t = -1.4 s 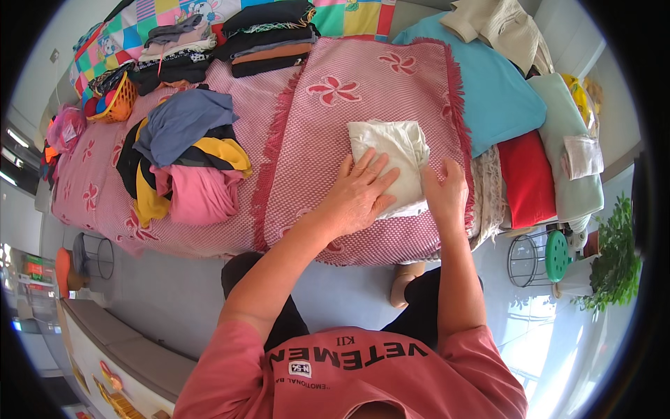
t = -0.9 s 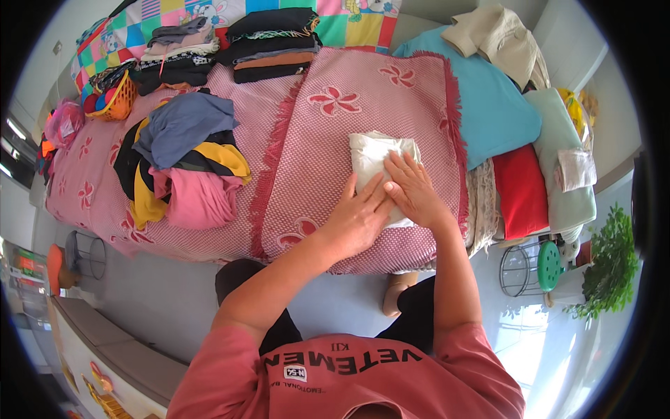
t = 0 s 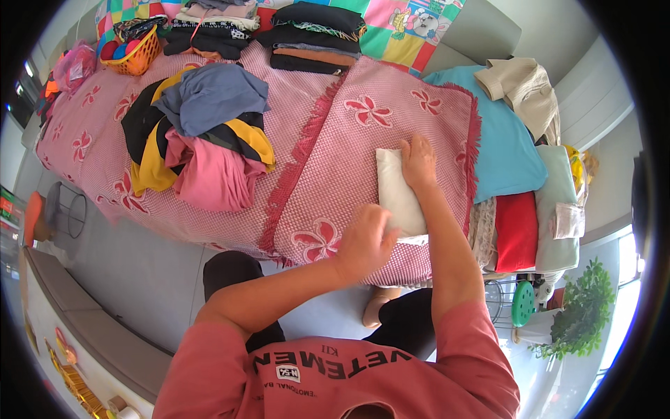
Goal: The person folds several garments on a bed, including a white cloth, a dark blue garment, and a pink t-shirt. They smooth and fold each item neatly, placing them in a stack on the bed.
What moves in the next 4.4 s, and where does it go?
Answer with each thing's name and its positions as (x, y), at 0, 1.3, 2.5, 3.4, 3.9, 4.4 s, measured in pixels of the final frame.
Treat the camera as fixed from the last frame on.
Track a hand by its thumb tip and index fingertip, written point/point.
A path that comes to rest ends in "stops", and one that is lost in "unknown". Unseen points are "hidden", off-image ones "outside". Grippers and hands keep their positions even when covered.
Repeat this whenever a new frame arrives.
white cloth: (403, 195) (443, 182) (393, 202) (380, 183) (379, 184) (362, 166)
left hand: (396, 237)/(386, 212) (368, 159)/(354, 137) (328, 145)/(322, 155) (359, 185)/(354, 160) (350, 158)/(381, 174) (359, 185)/(353, 157)
right hand: (403, 142)/(409, 137) (465, 220)/(477, 194) (428, 225)/(432, 192) (418, 214)/(407, 191) (401, 209)/(424, 201) (409, 202)/(420, 177)

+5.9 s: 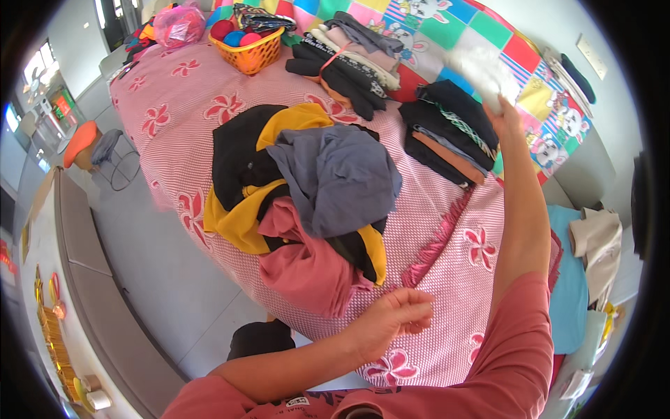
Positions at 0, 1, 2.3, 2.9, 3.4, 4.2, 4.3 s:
white cloth: (484, 73) (473, 100) stops
dark blue garment: (337, 176) (337, 176) (463, 287) (458, 297) (466, 303) (472, 271) (471, 265)
left hand: (427, 303)/(431, 301) (433, 314)/(434, 315) (406, 274)/(404, 274) (429, 296)/(433, 254) (454, 284)/(464, 273) (470, 274)/(466, 254) (469, 264)/(463, 246)
right hand: (499, 93)/(497, 92) (392, 163)/(399, 105) (531, 315)/(524, 307) (479, 328)/(503, 316) (481, 327)/(480, 328) (476, 320)/(478, 299) (478, 319)/(477, 300)

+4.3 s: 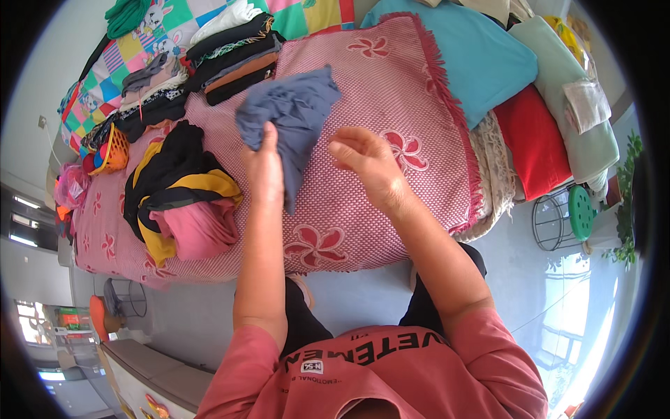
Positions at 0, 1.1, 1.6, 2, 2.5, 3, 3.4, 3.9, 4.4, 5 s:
dark blue garment: (290, 117) (353, 163) (356, 163) (357, 171) (354, 170) (319, 174) stops
left hand: (272, 122)/(268, 115) (277, 148)/(293, 150) (307, 179)/(302, 165) (329, 197)/(309, 182) (352, 205)/(335, 165) (227, 174)/(223, 159) (259, 177)/(254, 164) (312, 202)/(297, 173) (291, 180)/(285, 172) (350, 180)/(345, 173)
right hand: (328, 146)/(335, 132) (415, 116)/(413, 116) (420, 147)/(424, 149) (418, 153)/(430, 148) (354, 176)/(353, 168) (370, 160)/(373, 157) (345, 192)/(355, 166) (378, 167)/(369, 146) (405, 143)/(388, 127) (428, 132)/(421, 132)

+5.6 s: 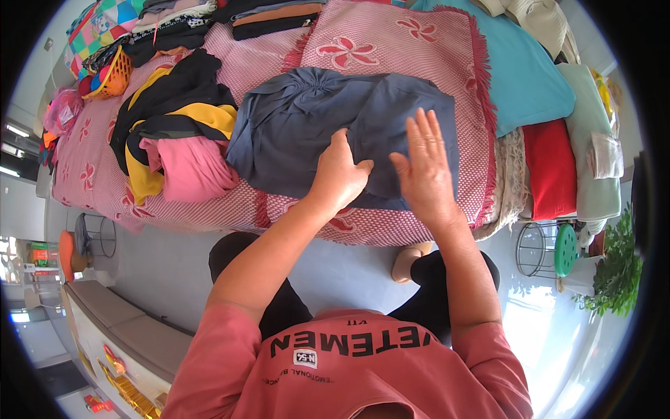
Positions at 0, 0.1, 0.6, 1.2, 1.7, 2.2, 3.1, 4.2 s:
dark blue garment: (345, 134) (345, 135) (349, 137) (347, 138) (348, 138) (365, 138) (433, 144) (426, 146)
left hand: (366, 160)/(345, 133) (353, 152)/(334, 124) (268, 129)/(245, 102) (264, 125)/(245, 92) (263, 121)/(267, 93) (268, 134)/(275, 104) (403, 124)/(402, 108) (383, 154)/(371, 128)
right hand: (397, 154)/(411, 119) (374, 167)/(384, 125) (336, 192)/(344, 141) (346, 171)/(354, 133) (392, 138)/(384, 114) (476, 129)/(475, 115) (526, 142)/(523, 138) (528, 139)/(525, 130)

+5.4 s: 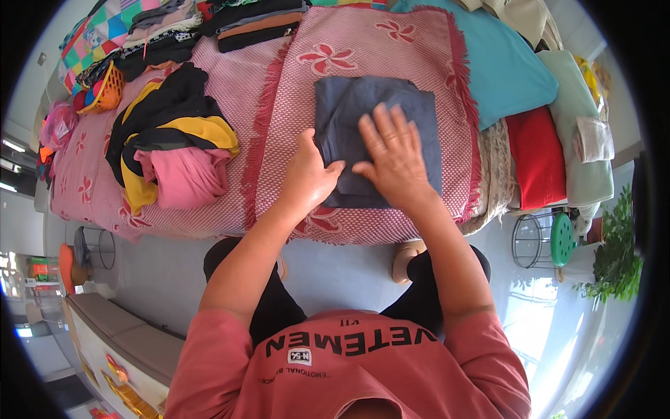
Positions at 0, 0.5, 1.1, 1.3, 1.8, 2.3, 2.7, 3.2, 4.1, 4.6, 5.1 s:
dark blue garment: (377, 141) (378, 144) (376, 144) (376, 145) (375, 143) (375, 143) (375, 144) (379, 143) (343, 139) (350, 142) (350, 142)
left hand: (339, 161)/(310, 132) (337, 166)/(314, 127) (340, 171)/(348, 144) (342, 170)/(349, 143) (338, 156)/(334, 128) (378, 169)/(363, 125) (334, 129)/(306, 107) (349, 126)/(340, 122) (382, 214)/(381, 196) (339, 185)/(334, 142) (332, 219)/(338, 162)
right hand: (358, 161)/(369, 118) (366, 138)/(377, 101) (339, 117)/(351, 83) (342, 126)/(352, 89) (384, 170)/(392, 129) (383, 136)/(395, 105) (423, 118)/(440, 117) (420, 131)/(434, 141) (372, 85)/(373, 69) (345, 166)/(355, 122) (418, 171)/(429, 148)

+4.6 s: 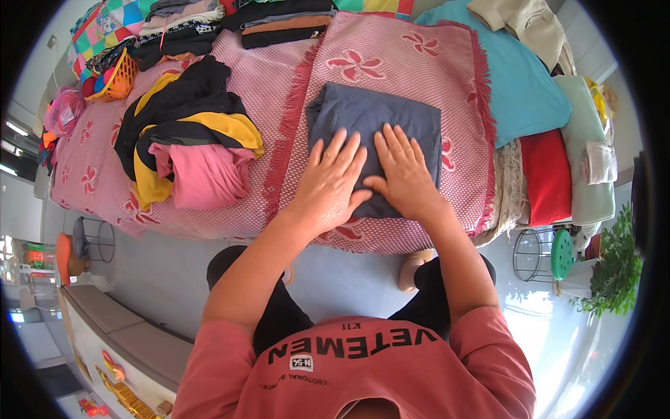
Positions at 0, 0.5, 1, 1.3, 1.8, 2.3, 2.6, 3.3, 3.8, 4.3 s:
left hand: (363, 194)/(362, 151) (353, 227)/(364, 171) (357, 222)/(374, 178) unknown
right hand: (369, 175)/(382, 132) (439, 185)/(449, 162) (423, 198)/(435, 173) (429, 190)/(434, 169) (425, 172)/(440, 145) (380, 166)/(404, 128) (417, 154)/(443, 132) (388, 126)/(405, 99) (452, 152)/(463, 136) (415, 206)/(399, 181)

